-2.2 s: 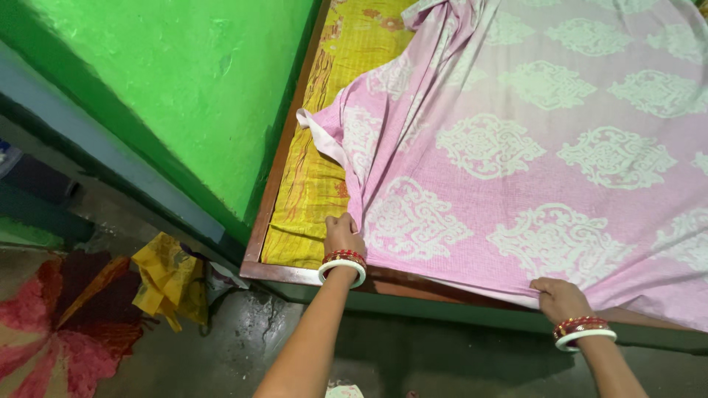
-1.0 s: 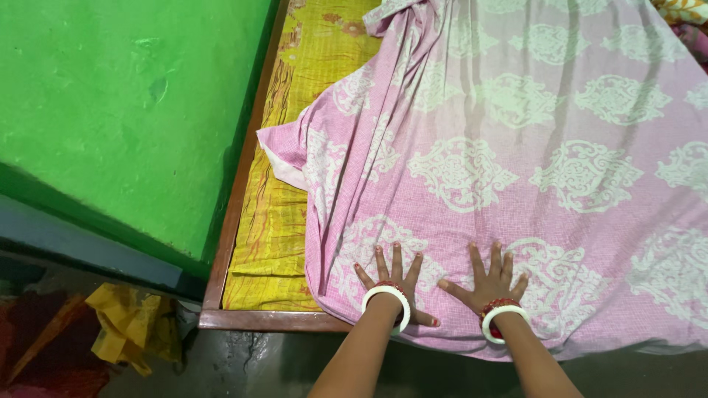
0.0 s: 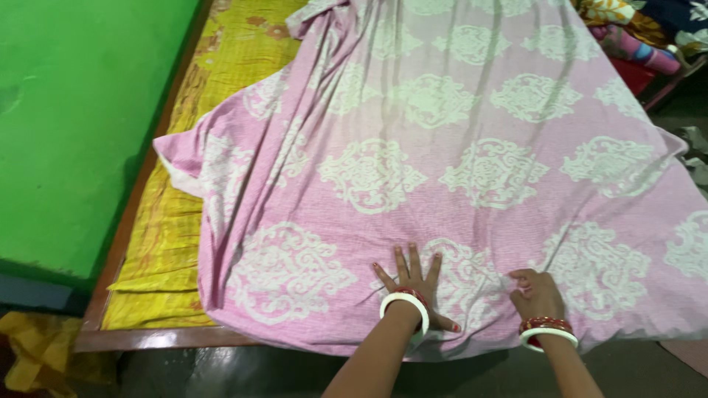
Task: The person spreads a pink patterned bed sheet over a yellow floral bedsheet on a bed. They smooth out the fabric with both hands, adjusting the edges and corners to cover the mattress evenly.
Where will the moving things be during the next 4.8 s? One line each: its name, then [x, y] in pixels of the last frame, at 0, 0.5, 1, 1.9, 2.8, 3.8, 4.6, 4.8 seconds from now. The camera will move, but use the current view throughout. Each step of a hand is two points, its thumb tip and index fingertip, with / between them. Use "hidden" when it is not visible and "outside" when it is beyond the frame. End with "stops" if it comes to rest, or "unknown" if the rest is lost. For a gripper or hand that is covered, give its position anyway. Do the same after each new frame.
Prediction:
pink patterned bed sheet: [442, 177] [450, 185] [437, 181] [433, 172] [438, 173] [448, 161] stops
left hand: [459, 337]/[436, 252] [500, 328]/[472, 248] [555, 343]/[544, 263] [620, 301]/[600, 238] [618, 281]/[594, 242] [404, 243]/[392, 214] [287, 213]/[277, 185] [275, 199]/[251, 172]
right hand: [515, 293]/[512, 275] [572, 306]/[570, 289] [623, 284]/[651, 274] [688, 274]/[690, 279] [632, 244]/[660, 226] [422, 240]/[441, 216] [313, 207]/[333, 182] [317, 200]/[338, 178]

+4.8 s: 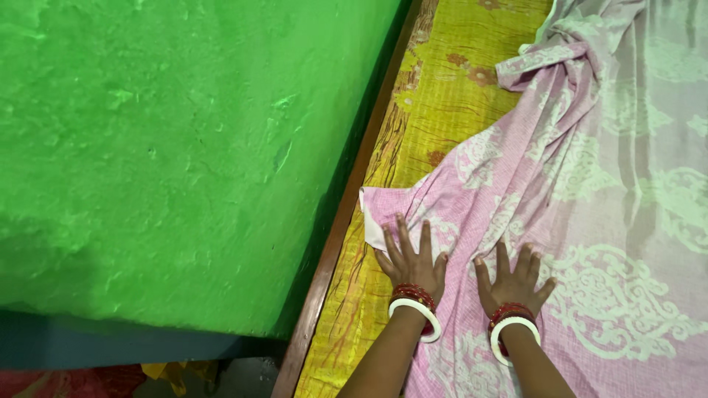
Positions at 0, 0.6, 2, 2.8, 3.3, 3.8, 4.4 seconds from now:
pink patterned bed sheet: [581, 216] [629, 177] [663, 167] [664, 168] [630, 155] [575, 141] [534, 174]
left hand: [442, 255]/[424, 219] [495, 287]/[489, 254] [583, 312]/[568, 313] [580, 242]/[575, 210] [560, 289]/[573, 248] [408, 179]/[381, 182] [378, 218]/[373, 221]
right hand: [477, 262]/[504, 241] [537, 236]/[530, 233] [563, 176]/[564, 175] [593, 234]/[580, 234] [550, 200]/[567, 172] [481, 58]/[499, 31] [487, 198]/[503, 187]

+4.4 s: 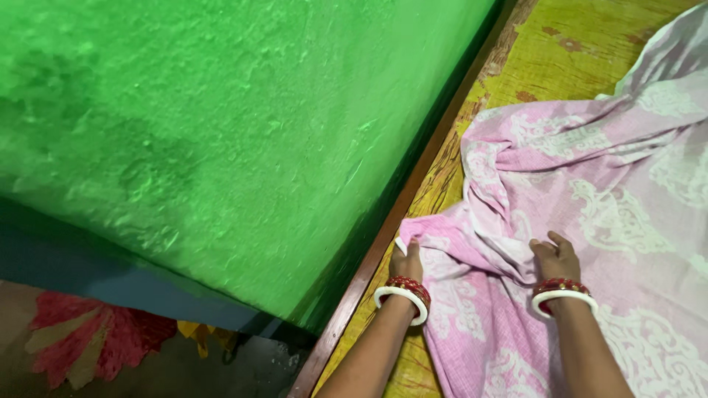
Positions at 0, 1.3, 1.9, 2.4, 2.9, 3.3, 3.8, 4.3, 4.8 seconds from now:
pink patterned bed sheet: [586, 227] [596, 272] [584, 258] [590, 272] [597, 322] [611, 346] outside outside [609, 396]
left hand: [417, 239]/[411, 240] [451, 360]/[476, 342] [438, 338]/[422, 274] [417, 247]/[383, 234] [436, 363]/[368, 336] [426, 349]/[415, 335] [365, 370]/[356, 352] outside/[335, 361] outside/[449, 386]
right hand: [531, 241]/[549, 232] [530, 277]/[526, 268] [460, 275]/[458, 263] [401, 365]/[436, 285] outside/[469, 376] outside outside outside outside/[494, 385]

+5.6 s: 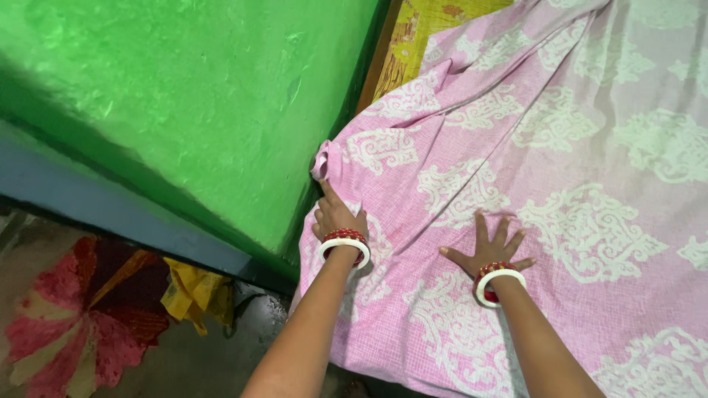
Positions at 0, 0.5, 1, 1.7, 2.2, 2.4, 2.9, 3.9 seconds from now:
pink patterned bed sheet: [520, 205] [516, 161] [502, 140] [502, 141] [486, 145] [483, 143] [473, 101] [485, 103]
left hand: [363, 213]/[318, 182] [390, 200]/[383, 176] [428, 204]/[418, 198] [411, 194]/[380, 173] [417, 194]/[398, 180] [406, 188]/[398, 185] [399, 180]/[394, 183] [424, 125]/[399, 94]
right hand: [440, 250]/[479, 213] [438, 194]/[427, 164] [436, 128]/[421, 87] [462, 116]/[464, 121] [447, 104]/[466, 91] [441, 88]/[441, 81] [449, 14]/[434, 13] [407, 101]/[396, 91]

